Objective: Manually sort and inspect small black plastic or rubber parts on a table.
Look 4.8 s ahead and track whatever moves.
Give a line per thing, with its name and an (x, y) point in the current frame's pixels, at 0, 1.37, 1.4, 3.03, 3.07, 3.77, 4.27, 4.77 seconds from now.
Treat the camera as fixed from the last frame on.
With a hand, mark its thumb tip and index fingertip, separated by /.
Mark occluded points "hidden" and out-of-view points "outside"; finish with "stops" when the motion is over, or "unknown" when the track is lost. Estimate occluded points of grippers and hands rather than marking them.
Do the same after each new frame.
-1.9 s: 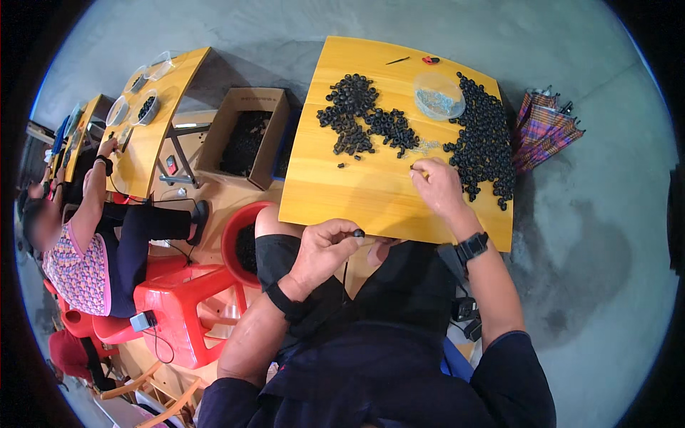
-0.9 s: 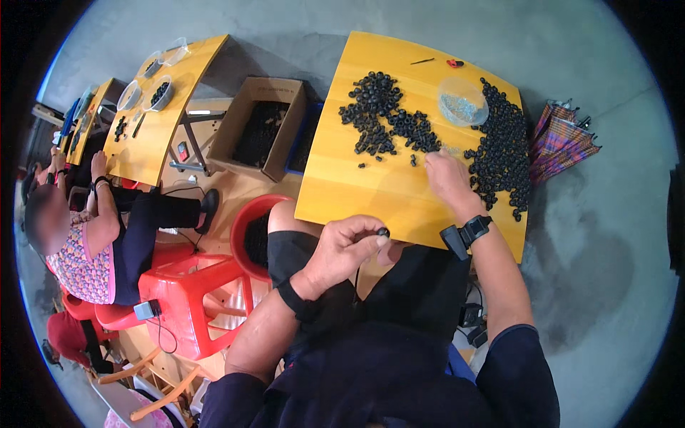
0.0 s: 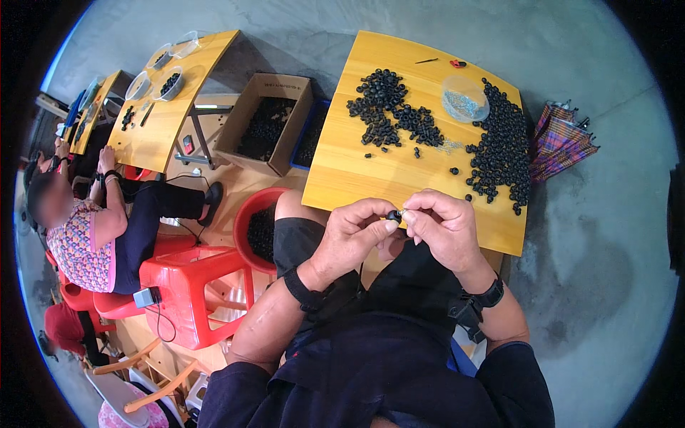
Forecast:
round black plastic cap: (393, 216) (392, 219) (392, 218) (387, 219) (388, 218) (396, 227) stops
small black plastic insert: hidden hidden hidden (399, 217) (399, 217) (421, 227) (416, 226) (406, 222)
left hand: (393, 225)/(397, 214) (389, 226)/(396, 222) (388, 226)/(396, 221) (385, 233)/(393, 221) (385, 233)/(393, 220) (394, 237)/(402, 224) stops
right hand: (408, 215)/(404, 209) (412, 211)/(410, 201) (415, 203)/(413, 194) (408, 223)/(391, 210) (407, 223)/(390, 211) (421, 235)/(419, 229) (431, 225)/(420, 222) (419, 220)/(406, 220)

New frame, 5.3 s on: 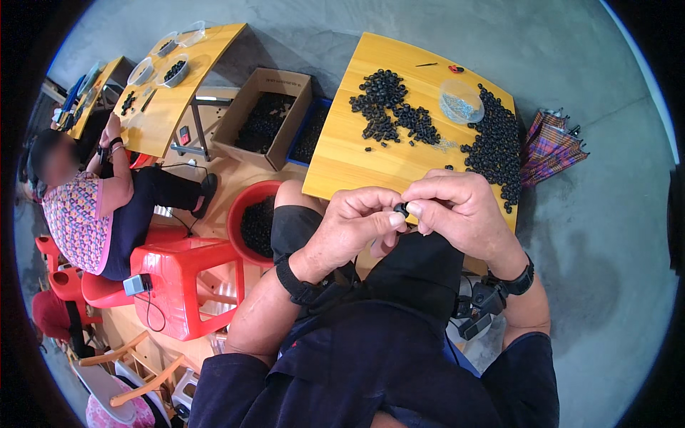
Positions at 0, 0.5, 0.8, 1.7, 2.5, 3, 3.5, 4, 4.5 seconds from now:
round black plastic cap: (400, 210) (400, 208) (397, 209) (414, 225) (421, 242) (425, 260) (418, 269) (408, 271) hidden
left hand: (399, 215)/(404, 216) (401, 214)/(405, 212) (399, 216)/(402, 214) (418, 234)/(419, 231) (425, 253)/(428, 248) (428, 272)/(432, 262) (421, 282)/(424, 273) (410, 281)/(419, 269) (423, 299)/(425, 287)
right hand: (418, 204)/(407, 201) (415, 202)/(406, 200) (412, 205)/(404, 205) (426, 226)/(414, 225) (432, 239)/(420, 231) (430, 261)/(425, 276) (421, 268)/(417, 286) (408, 264)/(405, 285) (414, 279)/(425, 310)

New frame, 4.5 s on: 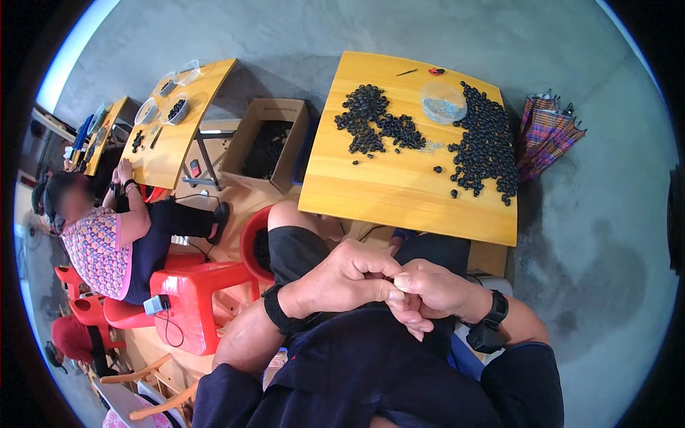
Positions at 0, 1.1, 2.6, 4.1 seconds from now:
left hand: (400, 295)/(402, 284) (369, 256)/(377, 249) (348, 180)/(330, 161) (347, 181)/(331, 161)
right hand: (391, 277)/(406, 306) (368, 232)/(381, 271) (450, 172)/(450, 160) (385, 149)/(386, 144)

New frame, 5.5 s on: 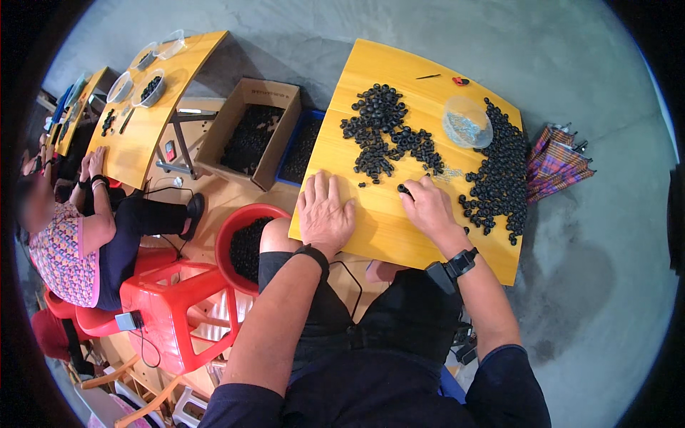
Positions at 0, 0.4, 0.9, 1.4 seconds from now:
right hand: (404, 196)/(408, 189) (421, 150)/(417, 141) (398, 137)/(404, 130) (393, 147)/(400, 142)

